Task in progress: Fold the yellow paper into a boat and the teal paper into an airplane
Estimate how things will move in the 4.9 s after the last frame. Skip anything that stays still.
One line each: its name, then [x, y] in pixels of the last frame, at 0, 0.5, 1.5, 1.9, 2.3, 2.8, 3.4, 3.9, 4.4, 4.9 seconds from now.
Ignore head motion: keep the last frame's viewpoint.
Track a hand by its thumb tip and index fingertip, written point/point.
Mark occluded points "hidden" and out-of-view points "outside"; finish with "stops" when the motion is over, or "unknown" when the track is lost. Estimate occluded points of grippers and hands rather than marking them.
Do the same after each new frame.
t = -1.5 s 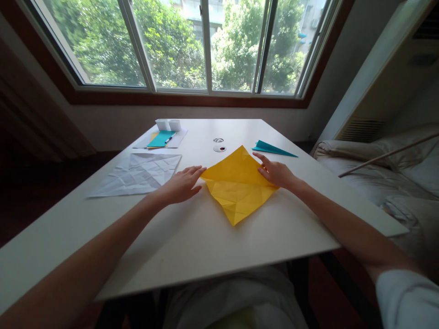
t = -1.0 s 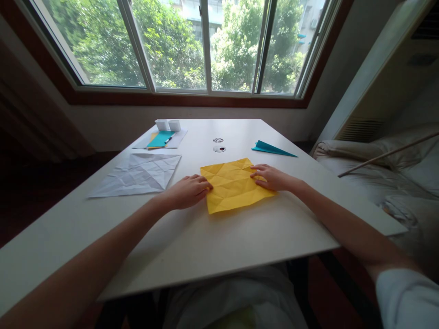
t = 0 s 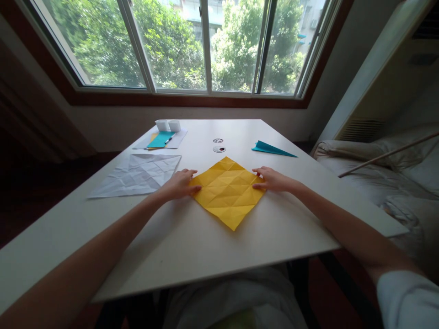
yellow origami paper: [229, 190] [228, 190] [231, 196] [232, 199] [231, 200] [233, 199] [225, 197] [231, 185] [231, 172] [226, 174]
left hand: [202, 187]/[198, 173] [198, 186]/[196, 186] [211, 189]/[215, 189] [234, 217]/[227, 191] [233, 218]/[223, 187] [218, 206]/[201, 183] [207, 186]/[206, 180] [199, 176]/[193, 165] [206, 174]/[202, 168] [208, 178]/[209, 170]
right hand: [253, 186]/[251, 172] [257, 184]/[254, 178] [256, 181]/[249, 183] [236, 208]/[231, 187] [238, 213]/[234, 183] [256, 206]/[256, 178] [250, 189]/[245, 189] [254, 167]/[255, 176] [256, 162]/[250, 166] [254, 166]/[251, 166]

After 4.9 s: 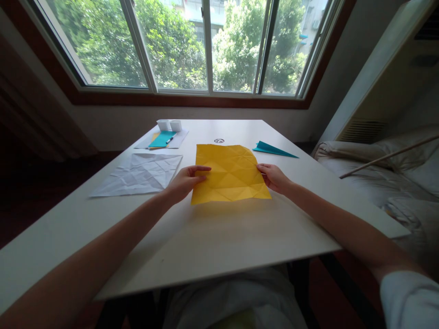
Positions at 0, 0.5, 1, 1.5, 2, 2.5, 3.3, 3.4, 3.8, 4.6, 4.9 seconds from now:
yellow origami paper: [228, 174] [227, 180] [226, 185] [244, 208] [233, 188] [232, 173] [227, 176] [227, 176] [231, 187] [228, 189] [227, 199]
left hand: [210, 178]/[211, 170] [209, 173]/[208, 167] [206, 172]/[206, 168] [214, 185]/[216, 181] [191, 157]/[208, 161] [207, 172]/[202, 155] [209, 172]/[208, 163] [210, 172]/[210, 165] [218, 179]/[216, 178] [219, 181]/[215, 170] [222, 184]/[223, 174]
right hand: [256, 166]/[252, 166] [251, 173]/[248, 167] [258, 162]/[254, 162] [254, 169]/[245, 171] [257, 166]/[253, 162] [256, 164]/[256, 158] [253, 169]/[249, 163] [251, 168]/[248, 163] [248, 168]/[246, 169] [243, 181]/[240, 181] [238, 190]/[232, 189]

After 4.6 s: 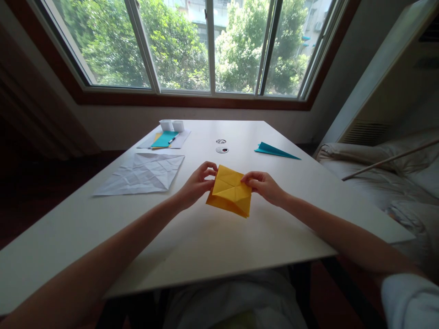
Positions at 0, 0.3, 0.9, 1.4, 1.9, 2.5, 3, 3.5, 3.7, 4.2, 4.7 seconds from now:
yellow origami paper: [230, 191] [229, 201] [228, 195] [231, 189] [230, 187] [236, 196] [233, 199] [233, 198] [233, 198] [229, 195] [231, 195]
left hand: [222, 183]/[218, 172] [224, 186]/[226, 176] [220, 179]/[213, 182] [223, 185]/[222, 184] [218, 180]/[214, 170] [224, 203]/[231, 202] [230, 207]/[237, 194] [229, 209]/[226, 184] [225, 203]/[224, 184] [214, 196]/[216, 187] [219, 198]/[218, 190]
right hand: [245, 183]/[243, 183] [241, 192]/[234, 191] [243, 181]/[234, 183] [242, 184]/[234, 182] [243, 182]/[243, 169] [244, 187]/[240, 187] [240, 198]/[232, 194] [241, 205]/[235, 183] [242, 201]/[236, 183] [249, 196]/[244, 184] [246, 191]/[241, 179]

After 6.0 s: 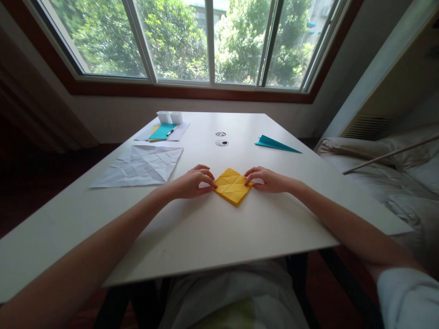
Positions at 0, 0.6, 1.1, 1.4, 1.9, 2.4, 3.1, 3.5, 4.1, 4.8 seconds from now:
yellow origami paper: [233, 186] [233, 186] [231, 185] [231, 185] [231, 187] [234, 186] [233, 179] [233, 176] [234, 186] [236, 185]
left hand: [214, 190]/[216, 190] [227, 192]/[229, 191] [237, 202]/[225, 194] [232, 199]/[213, 199] [216, 185]/[213, 181] [221, 190]/[218, 182] [220, 178]/[216, 168] [221, 174]/[213, 169] [225, 187]/[220, 172] [222, 192]/[218, 185]
right hand: [254, 186]/[247, 188] [240, 188]/[234, 187] [238, 202]/[236, 188] [239, 198]/[245, 189] [242, 192]/[248, 188] [243, 192]/[248, 179] [245, 173]/[243, 170] [248, 168]/[243, 163] [243, 188]/[242, 173] [243, 182]/[242, 178]

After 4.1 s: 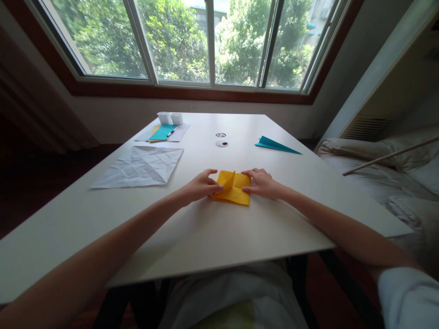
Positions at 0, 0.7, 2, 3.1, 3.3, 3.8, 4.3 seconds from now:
left hand: [225, 188]/[220, 173] [222, 194]/[218, 186] [217, 197]/[221, 197] [222, 196]/[229, 193] [216, 194]/[216, 198] [205, 192]/[208, 197] [220, 196]/[230, 199]
right hand: [242, 189]/[241, 174] [242, 183]/[241, 179] [249, 203]/[243, 191] [244, 193]/[233, 192] [244, 193]/[238, 195] [254, 198]/[250, 194] [251, 205]/[244, 193]

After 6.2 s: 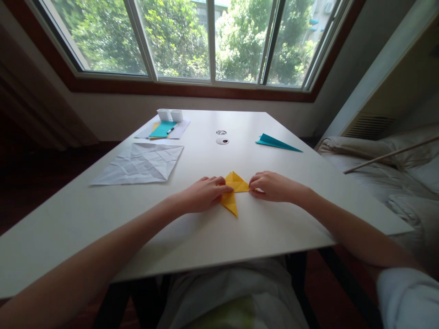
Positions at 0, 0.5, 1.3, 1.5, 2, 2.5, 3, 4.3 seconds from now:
yellow origami paper: [233, 190] [231, 190] [234, 189] [234, 189] [233, 175] [234, 187] [235, 191] [241, 192]
left hand: [220, 194]/[234, 191] [224, 192]/[227, 179] [220, 190]/[234, 187] [222, 190]/[227, 189] [221, 169]/[222, 170] [221, 186]/[222, 186] [222, 188]/[225, 188] [224, 199]/[235, 197]
right hand: [252, 192]/[252, 195] [246, 190]/[237, 186] [246, 189]/[240, 185] [245, 190]/[240, 185] [246, 174]/[243, 171] [245, 184]/[242, 181] [244, 192]/[240, 192] [254, 203]/[246, 206]

